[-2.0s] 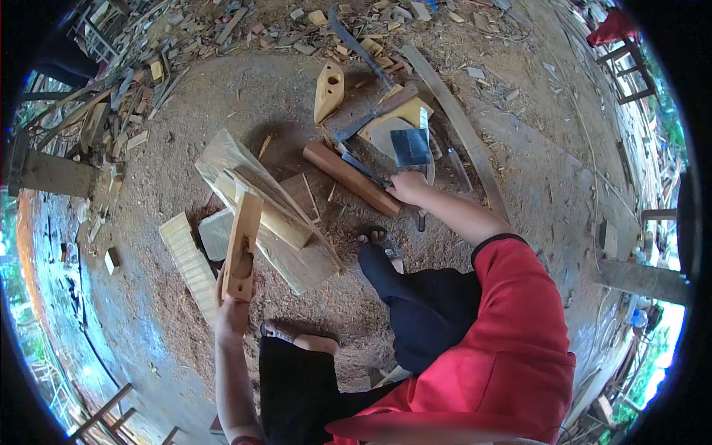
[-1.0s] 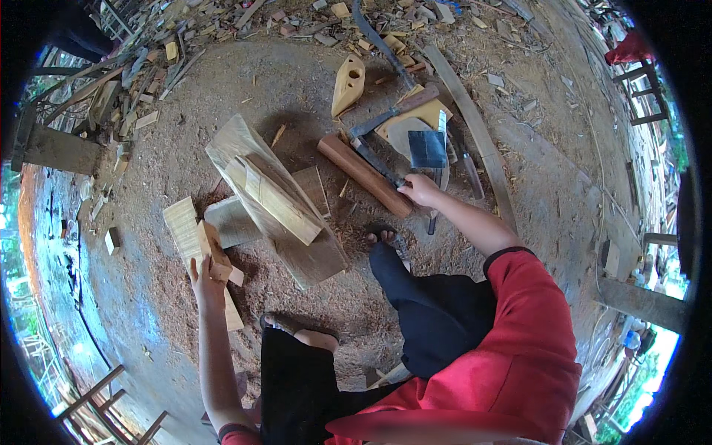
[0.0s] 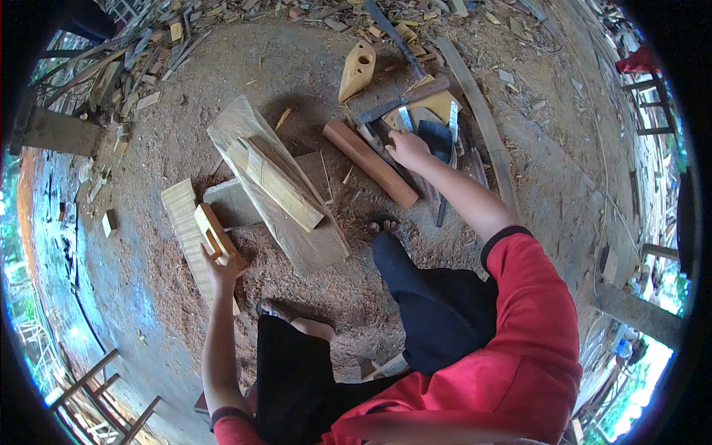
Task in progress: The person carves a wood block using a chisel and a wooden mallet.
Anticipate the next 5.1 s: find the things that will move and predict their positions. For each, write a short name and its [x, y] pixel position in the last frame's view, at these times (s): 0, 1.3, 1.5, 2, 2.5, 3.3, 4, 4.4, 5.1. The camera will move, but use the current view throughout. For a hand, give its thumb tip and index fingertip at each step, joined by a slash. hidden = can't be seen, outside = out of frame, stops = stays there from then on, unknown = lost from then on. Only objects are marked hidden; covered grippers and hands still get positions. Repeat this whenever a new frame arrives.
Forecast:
light wood block with slot: [219, 238] [207, 213] [238, 191] [259, 182] [272, 181] [280, 186] [282, 189] [274, 200] [274, 200]
wooden-handled chisel: [375, 144] [374, 119] [340, 133] [322, 195] [309, 155] [242, 155] [235, 169] [240, 165] [229, 167]
dark flat metal chisel: [408, 126] [418, 150] stops
left hand: [232, 255]/[199, 244] [225, 232]/[173, 228] [256, 209]/[202, 197] [285, 210]/[241, 189] [298, 221]/[255, 199] [313, 222]/[263, 198] [315, 224]/[261, 199] [235, 205]/[181, 168] [232, 151]/[226, 148]
right hand: [388, 146]/[395, 140] [376, 128]/[374, 117] [347, 122]/[341, 111] [316, 185]/[324, 189] [311, 135]/[307, 138] [255, 160]/[243, 146] [248, 180]/[238, 165] [238, 190]/[232, 170] [356, 152]/[358, 144]

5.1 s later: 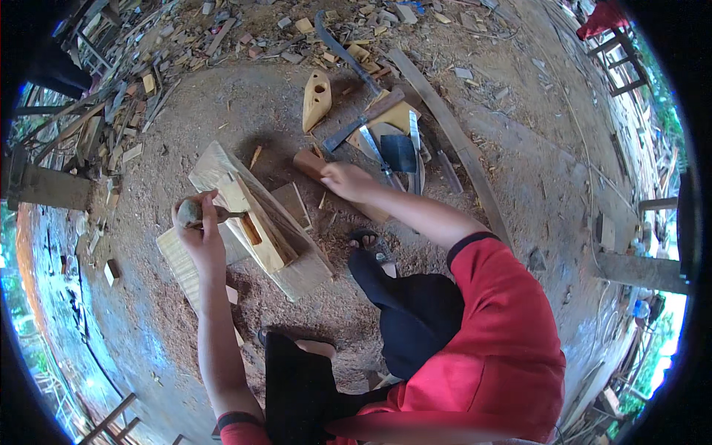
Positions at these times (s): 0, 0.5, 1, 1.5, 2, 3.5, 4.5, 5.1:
wooden-handled chisel: [205, 212] [201, 216] [197, 220] [203, 209] [207, 202] [213, 194] [210, 194] [205, 197]
reddish wooden mallet bar: [334, 184] [334, 184] [334, 184] [332, 187] [321, 166] [210, 187] [221, 189] [324, 172]
dark flat metal chisel: [382, 161] [378, 162] [375, 162] [355, 170] stops
left hand: [206, 198]/[200, 196] [201, 204]/[198, 202] [200, 205]/[195, 202] [215, 196]/[208, 192] [217, 189]/[204, 193] [231, 191]/[209, 185] [228, 191]/[205, 179] [219, 190]/[205, 190]
right hand: [322, 179]/[324, 171] [387, 193]/[394, 188] [380, 193]/[390, 183] [357, 211]/[368, 189] [349, 169]/[364, 151] [296, 178]/[288, 134] [295, 189]/[290, 143] [352, 179]/[361, 163]

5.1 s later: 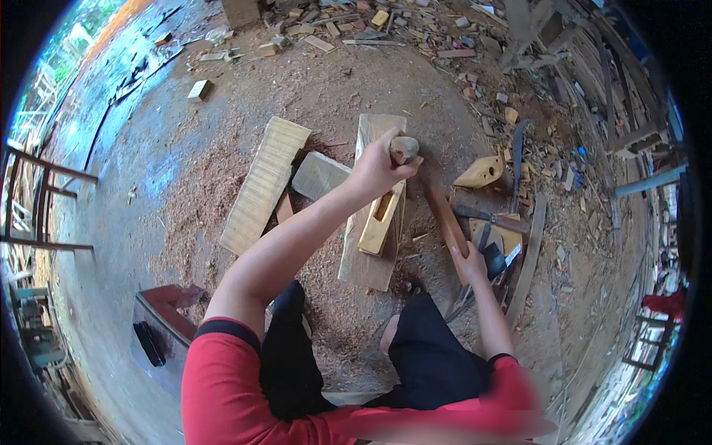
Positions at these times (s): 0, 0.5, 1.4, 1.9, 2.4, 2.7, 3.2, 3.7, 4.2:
wooden-handled chisel: [400, 155] [391, 154] [389, 154] [394, 151] [404, 151] [408, 159] [418, 158] [425, 180] [417, 180]
reddish wooden mallet bar: [447, 225] [470, 221] [489, 217] [495, 210] [498, 221] stops
left hand: [417, 164]/[406, 151] [407, 161]/[399, 154] [406, 156]/[399, 139] [406, 157]/[372, 103] [401, 182]/[389, 140] [390, 231]/[369, 191] [382, 234]/[366, 198] [383, 230]/[368, 193] [389, 230]/[371, 192]
right hand: [454, 248]/[465, 243] [471, 243]/[484, 238] [486, 239]/[504, 232] [461, 200]/[479, 189] [392, 141]/[397, 138] [395, 143]/[397, 143] [436, 118]/[438, 125] [427, 158]/[433, 162] [400, 170]/[411, 168]

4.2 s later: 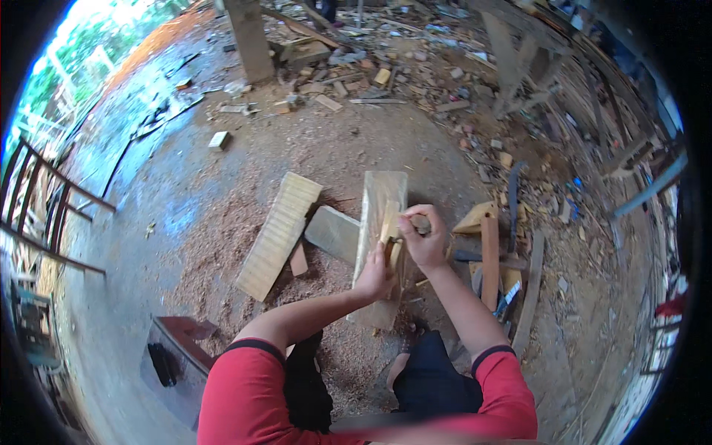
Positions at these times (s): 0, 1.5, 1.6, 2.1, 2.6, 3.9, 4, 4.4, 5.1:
wooden-handled chisel: [414, 227] [412, 205] [409, 203] [409, 198] stops
reddish wooden mallet bar: [489, 260] [490, 256] [488, 258] [492, 258] [481, 217] [478, 212] [490, 232] [491, 270] [477, 253]
left hand: [393, 275]/[377, 241] [426, 211]/[415, 195] [422, 208]/[410, 192] [421, 205]/[407, 192] [417, 199]/[402, 186] stops
right hand: [399, 219]/[409, 217] [475, 276]/[500, 265] [472, 292]/[497, 281] [483, 289]/[500, 286] [490, 256]/[506, 233] [489, 256]/[510, 232] [491, 263]/[510, 246] [484, 297]/[505, 283] [486, 248]/[504, 232]

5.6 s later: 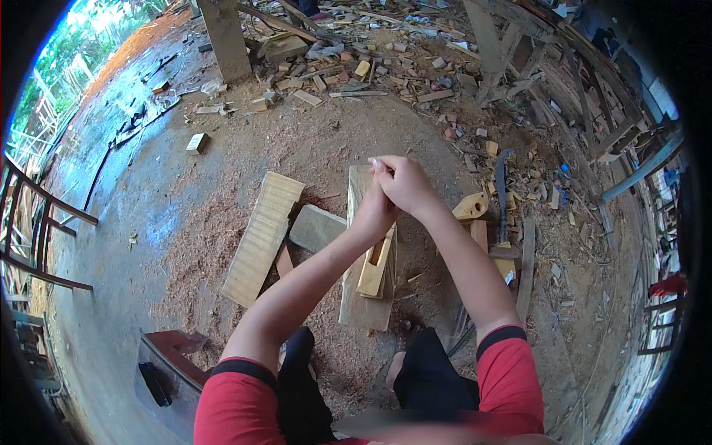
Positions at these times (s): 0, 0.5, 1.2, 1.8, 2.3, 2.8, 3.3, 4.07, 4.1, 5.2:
light wood block with slot: [376, 257] [377, 244] [380, 242] [378, 241] [378, 240] [377, 241] [377, 248] [376, 245] [375, 244] [374, 255]
wooden-handled chisel: [392, 184] [382, 195] [390, 194] [417, 207] [414, 216] [406, 220] [388, 216] [398, 228] [397, 227] [403, 227]
left hand: [410, 201]/[397, 174] [388, 266]/[359, 232] [382, 263]/[361, 235] [383, 263]/[360, 235] [384, 263]/[361, 233] [384, 264]/[359, 233] [385, 265]/[362, 235] [387, 265]/[358, 234] [387, 265]/[358, 233] [393, 334]/[420, 323]
right hand: [377, 164]/[375, 162] [359, 164]/[362, 168] [371, 145]/[377, 156] [437, 159]/[433, 171] [437, 180]/[432, 193] [406, 200]/[409, 210] [365, 223]/[374, 218] [401, 207]/[398, 220] [397, 210]/[395, 223] [411, 206]/[405, 218]

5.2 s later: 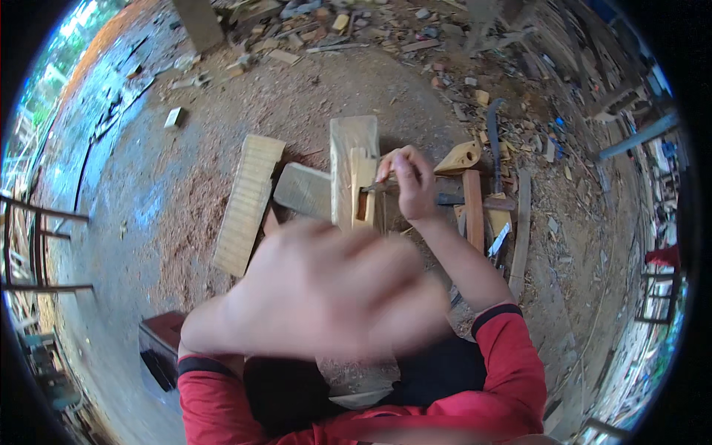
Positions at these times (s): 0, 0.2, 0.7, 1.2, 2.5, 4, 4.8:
wooden-handled chisel: [389, 180] [384, 170] [368, 162] [365, 164] [381, 169] [375, 162] [379, 152]
reddish wooden mallet bar: [474, 214] [474, 214] [474, 214] [470, 214] [454, 148] [470, 212] [467, 208]
left hand: [377, 300]/[403, 290] [391, 209]/[385, 137] [373, 176]/[370, 162] [365, 176]/[363, 163] [384, 186]/[391, 158] [379, 180]/[376, 161] [376, 242]/[349, 200]
right hand: [396, 157]/[392, 170] [391, 157]/[386, 137] [460, 214]/[480, 210] [477, 241]/[489, 242] [481, 245]/[505, 207] [451, 206]/[477, 177] [364, 117]/[374, 123]

